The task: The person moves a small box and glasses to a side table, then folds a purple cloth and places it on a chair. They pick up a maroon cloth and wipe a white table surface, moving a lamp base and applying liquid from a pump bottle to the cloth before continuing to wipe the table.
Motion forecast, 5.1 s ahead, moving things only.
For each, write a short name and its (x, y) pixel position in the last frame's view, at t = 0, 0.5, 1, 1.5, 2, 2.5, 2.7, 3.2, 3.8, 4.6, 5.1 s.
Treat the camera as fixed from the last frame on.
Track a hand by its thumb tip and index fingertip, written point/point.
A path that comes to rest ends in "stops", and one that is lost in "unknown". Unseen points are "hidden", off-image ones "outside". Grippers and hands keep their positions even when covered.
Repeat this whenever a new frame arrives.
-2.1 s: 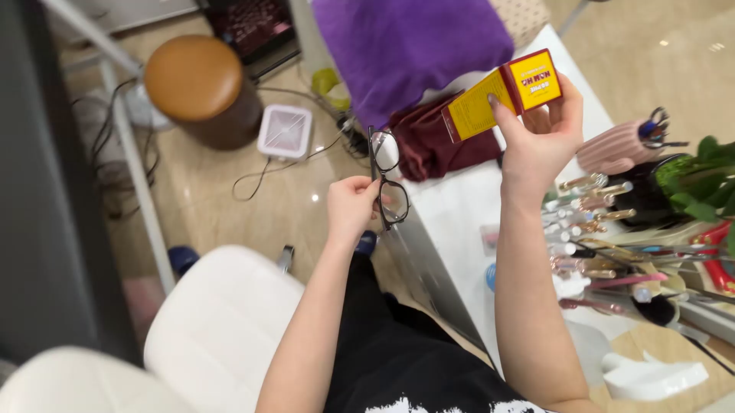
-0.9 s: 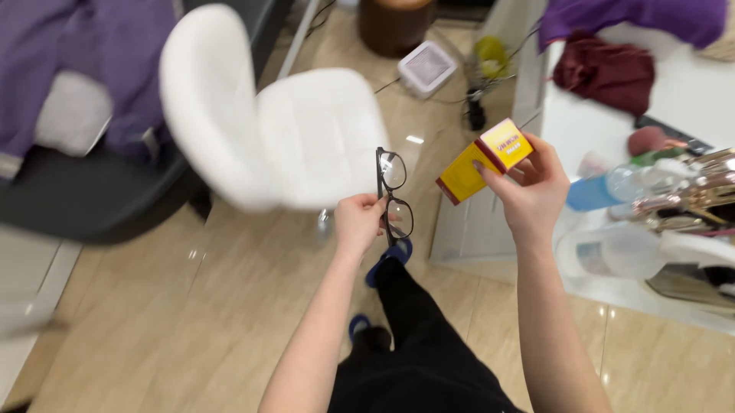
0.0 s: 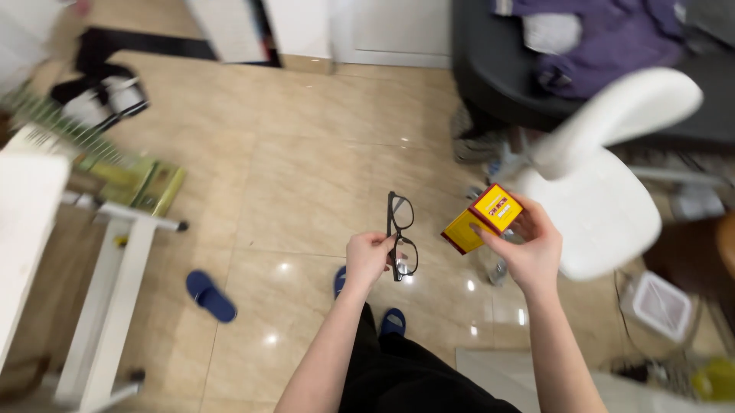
small yellow and red box: (482, 219) (267, 205) (118, 179) (14, 123) outside outside outside outside outside outside outside
black-framed glasses: (401, 236) (212, 257) (95, 243) (35, 195) (8, 187) (0, 191) outside outside outside stops
left hand: (398, 239)/(399, 243) (192, 266)/(203, 268) (70, 249)/(83, 251) (11, 193)/(26, 199) outside outside outside outside outside outside outside
right hand: (475, 232)/(509, 194) (235, 232)/(241, 176) (71, 199)/(55, 151) outside outside outside outside outside outside outside outside

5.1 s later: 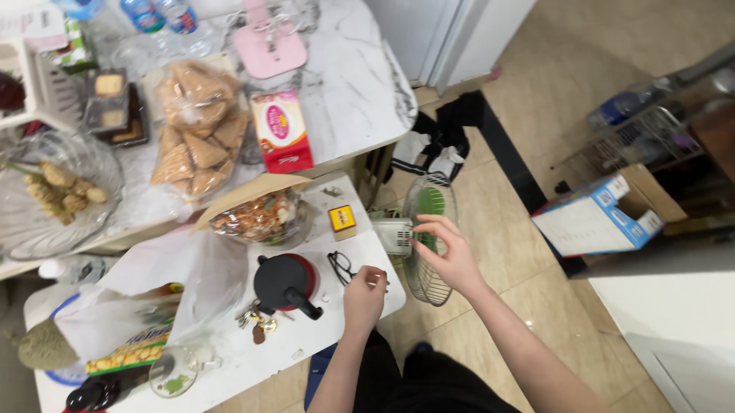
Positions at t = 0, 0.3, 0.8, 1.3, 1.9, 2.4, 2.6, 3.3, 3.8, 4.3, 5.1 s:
left hand: (384, 278)/(384, 276) (434, 299)/(433, 294) (585, 409)/(581, 402) outside outside outside outside outside unknown
right hand: (415, 244)/(413, 231) (498, 295)/(499, 284) outside outside outside outside outside unknown

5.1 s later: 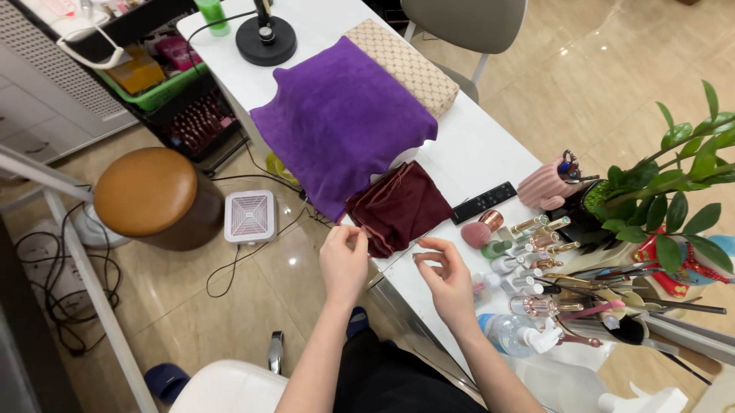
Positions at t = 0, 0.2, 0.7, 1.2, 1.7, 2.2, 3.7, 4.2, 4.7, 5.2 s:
purple cloth: (341, 120) (341, 120) (341, 120) (341, 120) (345, 128) (347, 124) (354, 39) (357, 58) (355, 104) (360, 118)
left hand: (362, 232)/(364, 238) (349, 238)/(351, 247) (282, 128)/(280, 131) (286, 54)/(270, 48) (285, 61)/(272, 62) (277, 47)/(269, 48) outside (246, 25)/(255, 10) (265, 83)/(268, 78) (274, 93)/(279, 86)
right hand: (421, 263)/(423, 240) (425, 259)/(426, 238) (388, 192)/(398, 181) (363, 141)/(376, 153) (370, 147)/(373, 152) (373, 121)/(371, 120) outside (411, 33)/(406, 23) (414, 101)/(410, 92) (434, 114)/(431, 105)

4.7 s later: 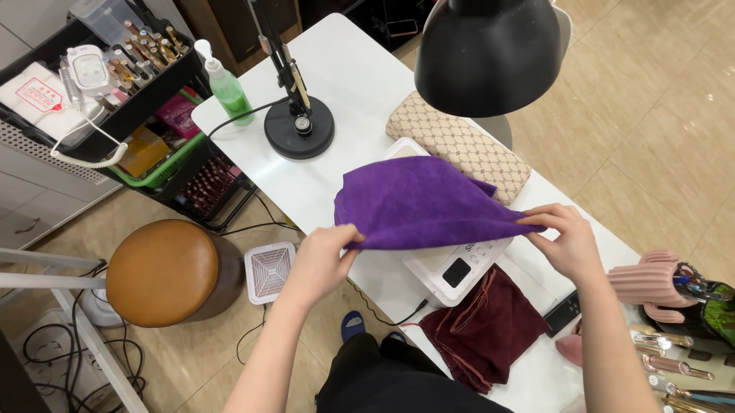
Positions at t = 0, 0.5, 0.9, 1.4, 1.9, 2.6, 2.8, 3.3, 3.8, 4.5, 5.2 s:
purple cloth: (425, 206) (430, 218) (430, 216) (410, 205) (411, 203) (464, 214) (476, 207) (504, 158) (498, 168) (478, 153) (478, 153)
white rectangular nail dust collector: (442, 255) (442, 255) (442, 255) (442, 255) (442, 255) (442, 255) (442, 255) (442, 255) (442, 255) (442, 255) (416, 218)
left hand: (356, 250)/(360, 244) (371, 265)/(376, 256) (375, 251)/(388, 246) (397, 238)/(403, 230) (403, 233)/(410, 223) (426, 224)/(430, 195) (446, 201)/(444, 183) (471, 117)/(453, 84) (460, 108)/(439, 78) (399, 168)/(376, 155) (382, 219)/(347, 218)
right hand: (523, 232)/(518, 224) (542, 238)/(537, 227) (525, 203)/(516, 187) (414, 241)/(410, 231) (409, 256)/(428, 197) (485, 212)/(484, 192) (514, 192)/(520, 173) (541, 119)/(547, 117) (520, 143)/(542, 132) (492, 220)/(514, 211) (452, 211)/(466, 212)

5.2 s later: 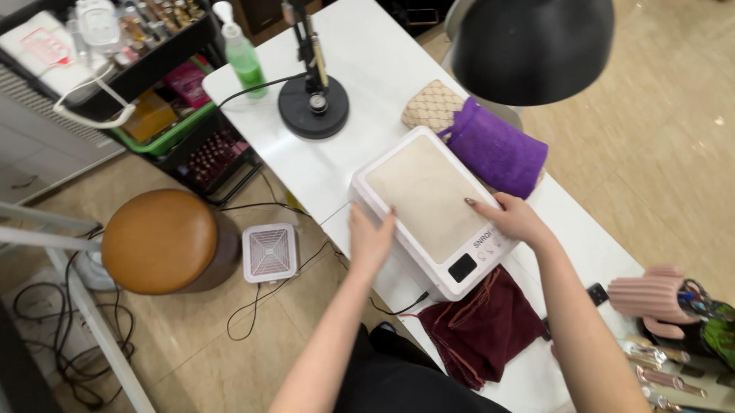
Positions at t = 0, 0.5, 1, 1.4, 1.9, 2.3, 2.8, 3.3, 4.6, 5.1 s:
white rectangular nail dust collector: (431, 210) (429, 213) (381, 228) (300, 248) (210, 259) (160, 255) (137, 235) (128, 237) (147, 238) (147, 238)
left hand: (393, 208)/(356, 204) (415, 229)/(367, 229) (356, 251)/(314, 255) (238, 277)/(215, 279) (95, 297)/(97, 299) (48, 282)/(55, 300) (20, 242)/(35, 268) (67, 250)/(63, 272) (104, 252)/(95, 271) (121, 239)/(133, 241)
right hand: (465, 207)/(478, 210) (455, 204)/(466, 213) (399, 227)/(419, 233) (288, 256)/(314, 253) (165, 268)/(205, 263) (90, 258)/(133, 256) (85, 217)/(116, 219) (93, 223)/(116, 224) (111, 230)/(131, 212) (111, 225)/(113, 217)

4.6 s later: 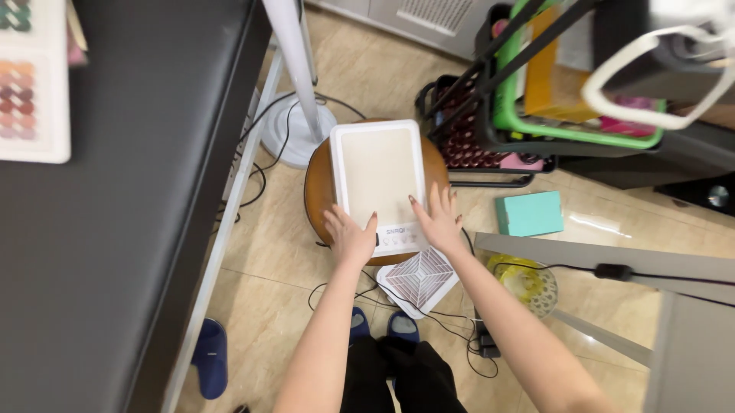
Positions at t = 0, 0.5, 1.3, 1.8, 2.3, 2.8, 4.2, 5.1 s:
left hand: (375, 212)/(335, 207) (530, 366)/(504, 344) unknown
right hand: (409, 196)/(433, 183) outside/(607, 371) outside outside outside outside outside unknown

